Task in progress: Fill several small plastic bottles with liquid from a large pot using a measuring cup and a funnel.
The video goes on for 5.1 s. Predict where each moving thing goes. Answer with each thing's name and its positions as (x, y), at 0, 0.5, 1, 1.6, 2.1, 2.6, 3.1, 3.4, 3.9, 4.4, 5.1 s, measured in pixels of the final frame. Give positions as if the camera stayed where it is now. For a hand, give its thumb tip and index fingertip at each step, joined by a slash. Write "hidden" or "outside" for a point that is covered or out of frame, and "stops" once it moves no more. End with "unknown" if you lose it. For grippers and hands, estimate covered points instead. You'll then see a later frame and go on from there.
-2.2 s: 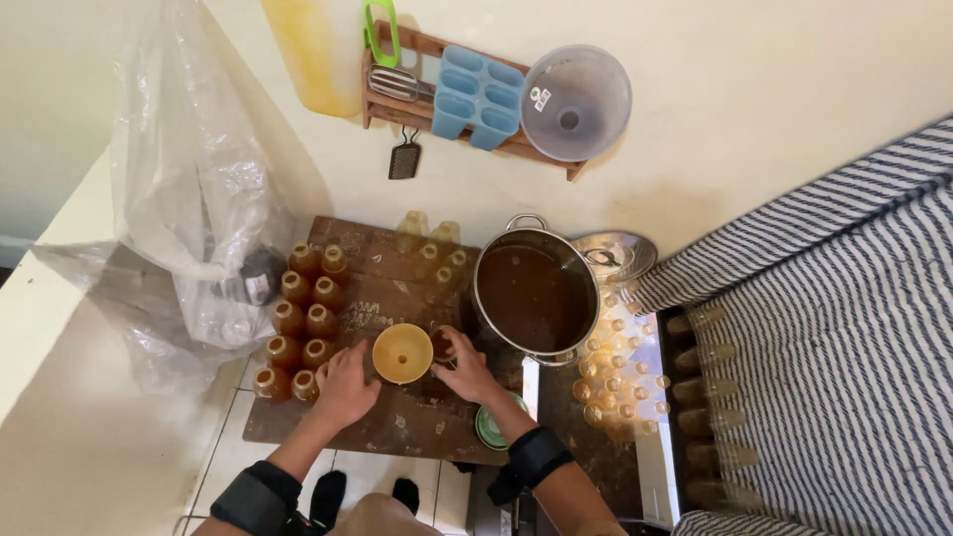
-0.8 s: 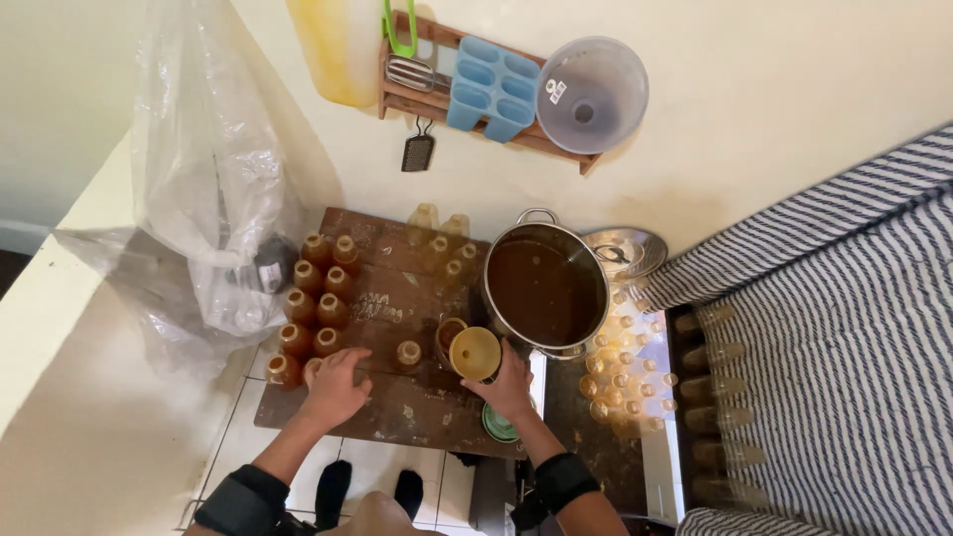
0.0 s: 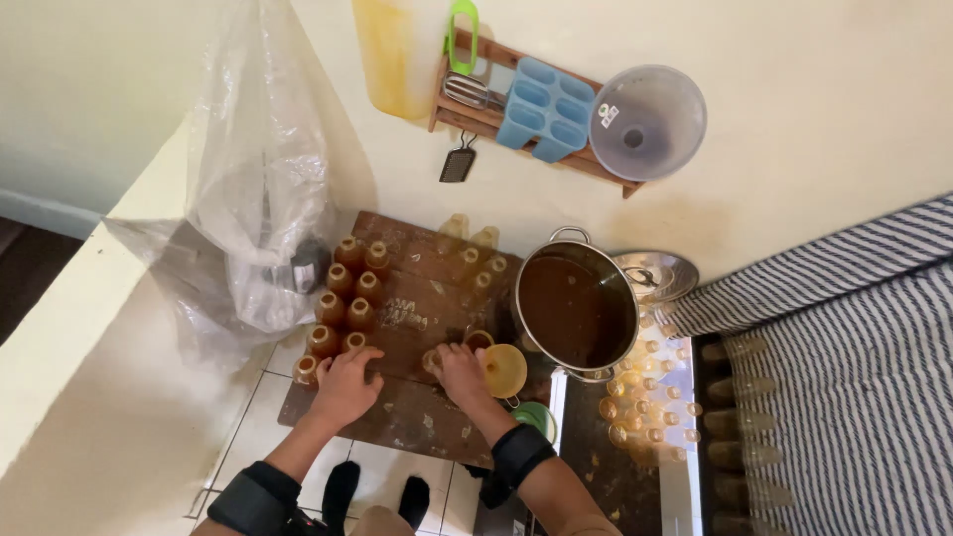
small plastic bottle: (433, 362) (431, 288) (394, 214) (358, 201) (361, 218) stops
small plastic bottle: (450, 241) (450, 241) (450, 241) (450, 241) (450, 241) (444, 230) (456, 235) (454, 235) (446, 279) (434, 340) (441, 364)
left hand: (378, 381)/(378, 354) (367, 297)/(360, 268) (389, 234)/(387, 202) (367, 212)/(357, 192) (366, 229)/(356, 214) (358, 235)/(357, 219) (367, 228)/(358, 197) (387, 234)/(382, 200) (443, 289)/(450, 259) (442, 352)/(442, 321) (449, 379)/(448, 350)
right hand: (437, 369)/(440, 353) (434, 292)/(441, 280) (384, 219)/(395, 207) (410, 230)/(421, 218) (419, 251)/(426, 242) (430, 232)/(449, 207) (450, 239)/(457, 226) (445, 233)/(454, 223) (446, 281)/(463, 260) (475, 382)/(509, 336) (501, 384)/(543, 347)

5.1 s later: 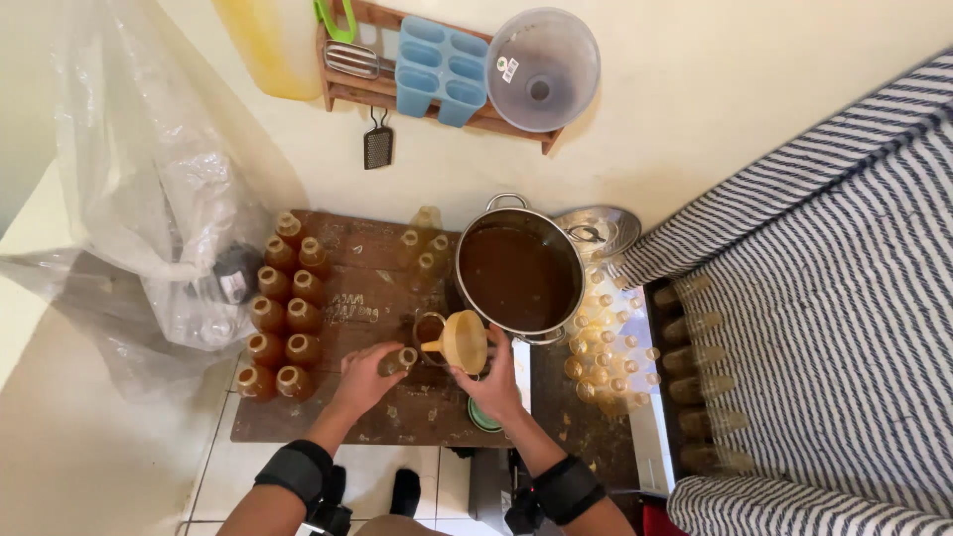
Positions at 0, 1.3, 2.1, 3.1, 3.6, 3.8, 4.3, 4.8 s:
yellow funnel: (462, 342) (400, 355) stops
small metal strainer: (429, 328) (432, 333) (424, 297) (380, 334) (391, 349) (395, 351) stops
clear plastic measuring cup: (429, 341) (429, 341) (429, 341) (441, 347) (454, 344) (471, 353) (508, 341) (530, 289)
left hand: (405, 374)/(399, 345) (396, 387)/(389, 355) (400, 376)/(400, 361) (352, 361)/(365, 371) (363, 392)/(363, 369) stops
right hand: (453, 370)/(492, 325) (473, 381)/(468, 375) (467, 366)/(457, 360) (453, 371)/(452, 371) (472, 365)/(466, 371) (496, 374)/(489, 383) (557, 357)/(551, 369) (540, 309)/(546, 313)

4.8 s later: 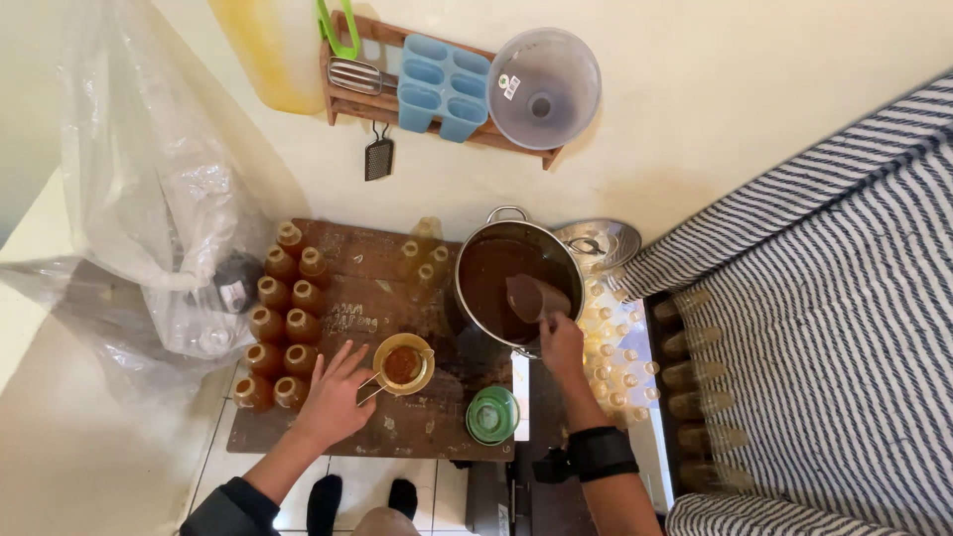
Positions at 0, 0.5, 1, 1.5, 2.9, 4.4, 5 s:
clear plastic measuring cup: (533, 298) (520, 303) (519, 307) (546, 285) (542, 283) (547, 291) (505, 304)
right hand: (543, 318)/(549, 321) (515, 318)/(518, 319) (521, 318)/(530, 320) (540, 311)/(545, 307) (540, 312)/(544, 306) (540, 313)/(544, 311) (523, 310)/(526, 316)

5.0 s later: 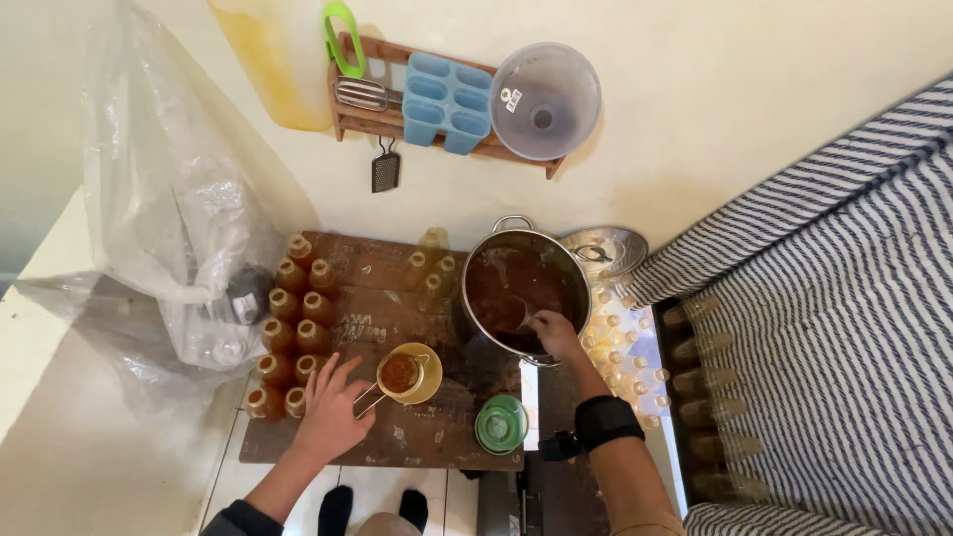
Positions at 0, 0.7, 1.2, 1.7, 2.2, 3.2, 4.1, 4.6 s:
clear plastic measuring cup: (511, 313) (525, 304) (527, 297) (545, 276) (523, 303) (458, 365) stops
right hand: (529, 319)/(532, 324) (555, 314)/(553, 322) (561, 325)/(556, 331) (581, 311)/(578, 314) (564, 328)/(560, 337) (497, 364)/(501, 369) (486, 363)/(497, 365) (483, 363)/(494, 364)

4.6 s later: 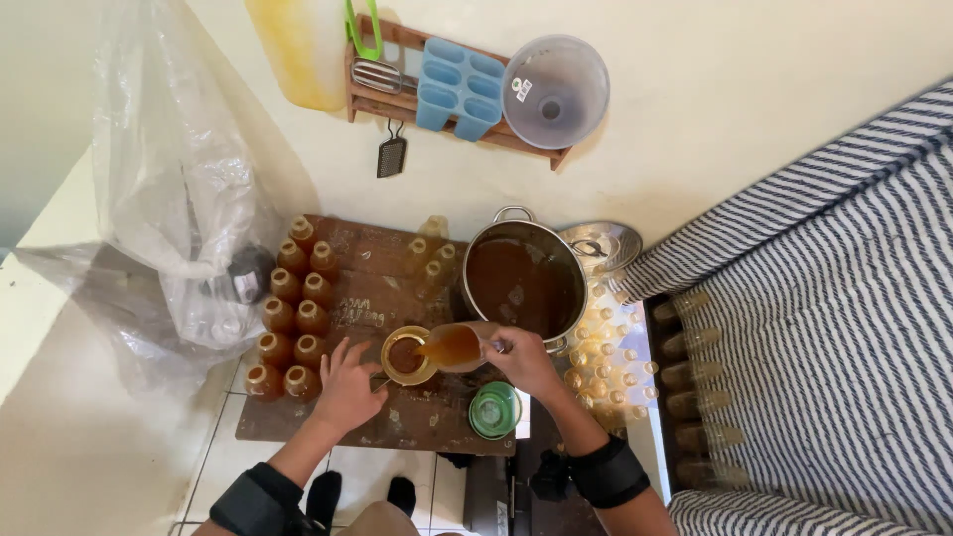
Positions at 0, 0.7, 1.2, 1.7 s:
right hand: (485, 347)/(494, 348) (476, 349)/(489, 346) (469, 354)/(483, 350) (461, 364)/(469, 356)

